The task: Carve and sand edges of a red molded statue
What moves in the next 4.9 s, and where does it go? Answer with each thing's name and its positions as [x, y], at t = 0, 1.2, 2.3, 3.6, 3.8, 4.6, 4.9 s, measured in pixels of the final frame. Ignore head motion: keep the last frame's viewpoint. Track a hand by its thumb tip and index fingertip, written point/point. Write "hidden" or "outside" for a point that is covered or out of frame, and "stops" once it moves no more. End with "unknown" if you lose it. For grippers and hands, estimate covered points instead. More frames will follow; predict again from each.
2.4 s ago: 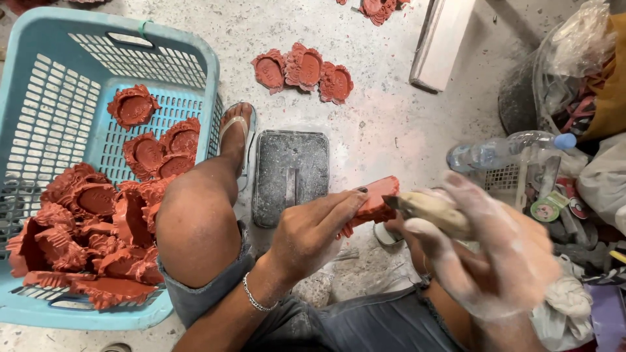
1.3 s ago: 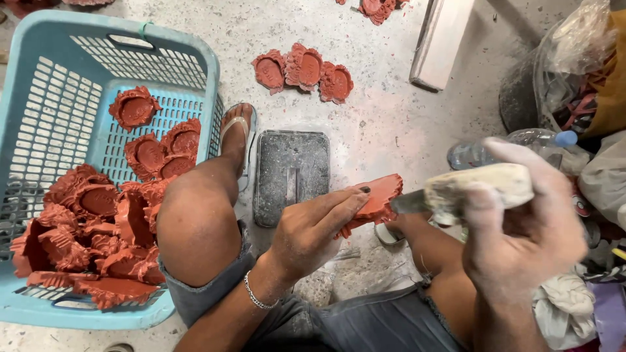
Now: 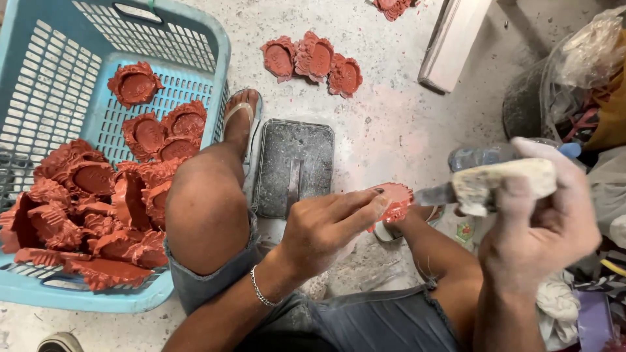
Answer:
red molded statue: [387, 205] [386, 209] [372, 207] [362, 179] [366, 183] [374, 194] [376, 198]
carving knife with wrapped whitish handle: [489, 186] [500, 185] [483, 193] [424, 197] [475, 173] [503, 202] [486, 212]
left hand: [362, 205]/[381, 202] [342, 211]/[379, 200] [366, 217]/[359, 186] [343, 186]/[331, 181] [346, 190]/[334, 184] [353, 200]/[347, 196] [352, 203]/[353, 199]
right hand: [518, 174]/[523, 148] [529, 185]/[535, 152] [513, 203]/[524, 169] [428, 201]/[423, 163] [476, 185]/[485, 154] [475, 214]/[513, 189] [467, 225]/[517, 206]

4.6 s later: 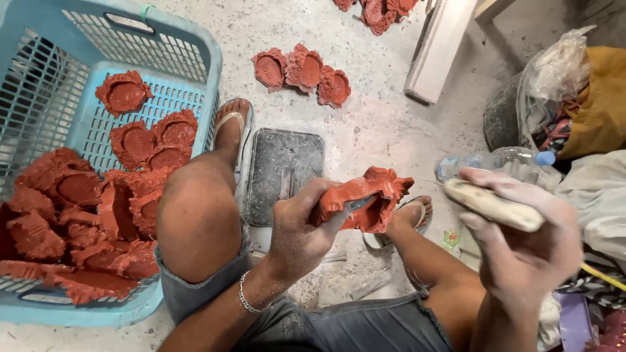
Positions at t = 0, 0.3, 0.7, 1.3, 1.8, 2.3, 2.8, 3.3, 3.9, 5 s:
red molded statue: [367, 198] [368, 202] [368, 208] [359, 194] [355, 194] [356, 195] [361, 208] [349, 200] [362, 209] [356, 186]
carving knife with wrapped whitish handle: [487, 203] [472, 213] [436, 201] [455, 203] [420, 193] [407, 197] [485, 214] [374, 214] [445, 192] [467, 184]
left hand: [346, 204]/[341, 200] [345, 207]/[346, 204] [349, 213]/[354, 203] [329, 194]/[368, 186] [332, 198]/[365, 183] [331, 201]/[366, 182] [334, 213]/[359, 188] [330, 208]/[356, 184] [330, 211]/[359, 195] [341, 194]/[341, 183]
right hand: [462, 215]/[497, 192] [455, 226]/[500, 207] [422, 213]/[448, 192] [446, 208]/[475, 189] [410, 201]/[434, 183] [391, 213]/[415, 189] [494, 223]/[520, 197] [372, 228]/[374, 207] [432, 191]/[433, 171] [466, 183]/[472, 141]

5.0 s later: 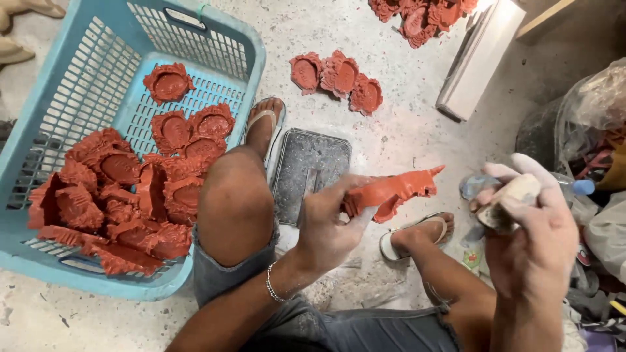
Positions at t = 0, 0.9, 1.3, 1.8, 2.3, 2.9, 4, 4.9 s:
red molded statue: [391, 193] [394, 200] [390, 230] [377, 233] [382, 231] [392, 224] [320, 173] [324, 157]
carving knife with wrapped whitish handle: [507, 202] [457, 206] [443, 228] [417, 225] [456, 240] [509, 223] [405, 191] [359, 230]
left hand: [375, 199]/[377, 188] [392, 217]/[391, 192] [380, 230]/[390, 221] [385, 228]/[380, 219] [384, 229]/[391, 215] [389, 231]/[399, 207] [304, 155]/[280, 136] [302, 148]/[300, 133]
right hand: [506, 201]/[515, 160] [479, 209]/[482, 189] [446, 254]/[466, 230] [419, 251]/[437, 222] [431, 251]/[442, 223] [496, 240]/[505, 217] [390, 177]/[403, 174] [304, 197]/[320, 193]

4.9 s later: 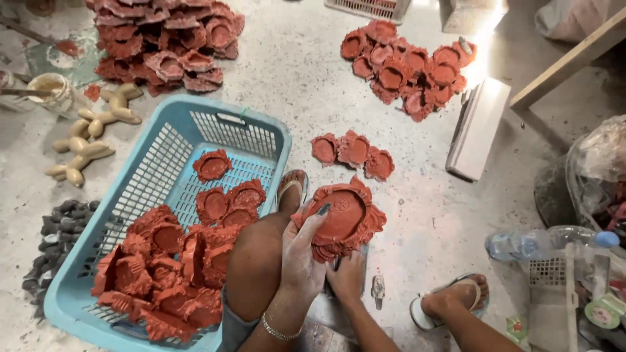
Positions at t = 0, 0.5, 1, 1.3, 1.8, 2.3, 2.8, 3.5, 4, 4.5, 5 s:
red molded statue: [340, 217] [346, 216] [352, 220] [357, 224] [369, 226] [383, 223] [402, 233] [390, 214] [387, 225] [380, 202] [377, 206]
flat gray sanding stick: [335, 264] [339, 271] [417, 200] [452, 200] [474, 206] [481, 208] [495, 201] [480, 174] [472, 198] [483, 192] [416, 205]
left hand: [322, 210]/[320, 199] [332, 214]/[330, 202] [338, 215]/[337, 202] [343, 217]/[343, 204] [350, 220]/[349, 208] [384, 227]/[385, 207] [380, 213]/[422, 233] [380, 179]/[399, 201] [381, 188]/[388, 188] [358, 171]/[376, 180] [355, 169]/[366, 173]
right hand: [328, 257]/[342, 254] [354, 255]/[348, 259] [416, 184]/[406, 194] [448, 180]/[430, 189] [418, 214]/[407, 216] [425, 217]/[421, 211] [443, 213]/[434, 201] [445, 204]/[426, 203] [422, 226]/[429, 208] [474, 201]/[467, 202] [429, 239]/[425, 237]

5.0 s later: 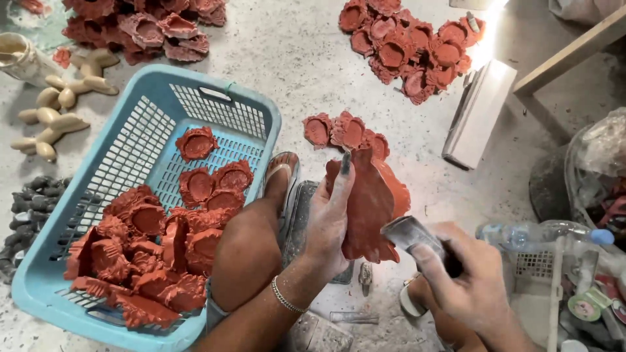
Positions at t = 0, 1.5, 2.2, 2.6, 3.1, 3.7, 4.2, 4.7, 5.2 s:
red molded statue: [370, 207] [363, 198] [364, 205] [367, 207] [368, 209] [382, 227] [382, 220] [376, 218] [376, 221]
flat gray sanding stick: [419, 242] [403, 201] [403, 205] [410, 203] [406, 221] [422, 207] [427, 200] [417, 205] [424, 204]
left hand: [348, 166]/[360, 169] [346, 171]/[353, 169] [345, 175]/[350, 175] [344, 172]/[351, 175] [350, 176]/[353, 177] [358, 187]/[365, 187] [360, 183]/[362, 183] [353, 179]/[361, 178] [352, 181]/[360, 185]
right hand: [425, 248]/[420, 243] [410, 201]/[409, 225] [408, 207]/[412, 233] [408, 212]/[419, 236] [406, 220]/[417, 245] [415, 214]/[426, 235] [422, 213]/[422, 236] [412, 219]/[417, 238] [415, 219]/[417, 236]

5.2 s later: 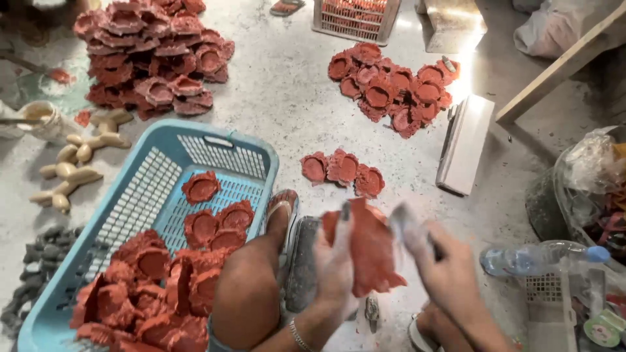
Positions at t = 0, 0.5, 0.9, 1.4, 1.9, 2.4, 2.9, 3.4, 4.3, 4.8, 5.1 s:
red molded statue: [368, 248] [364, 248] [352, 235] [354, 238] [370, 258] [360, 243] [357, 233] [360, 237] [377, 260] [379, 254] [376, 259]
flat gray sanding stick: [411, 230] [399, 242] [395, 254] [397, 255] [418, 249] [396, 257] [402, 257] [405, 263] [415, 238] [421, 230] [420, 237]
left hand: [342, 213]/[350, 216] [341, 215]/[347, 213] [336, 207]/[344, 208] [339, 213]/[345, 212] [354, 222]/[360, 219] [346, 215]/[352, 217] [345, 206]/[349, 212] [345, 210]/[352, 209] [354, 223]/[360, 221] stops
right hand: [404, 244]/[409, 262] [397, 249]/[406, 269] [393, 255]/[404, 275] [397, 257]/[402, 276] [413, 251]/[430, 275] [399, 258]/[407, 277] [398, 254]/[412, 273] [403, 261]/[422, 284] [409, 250]/[418, 264] [416, 249]/[425, 264] [417, 249]/[429, 268]

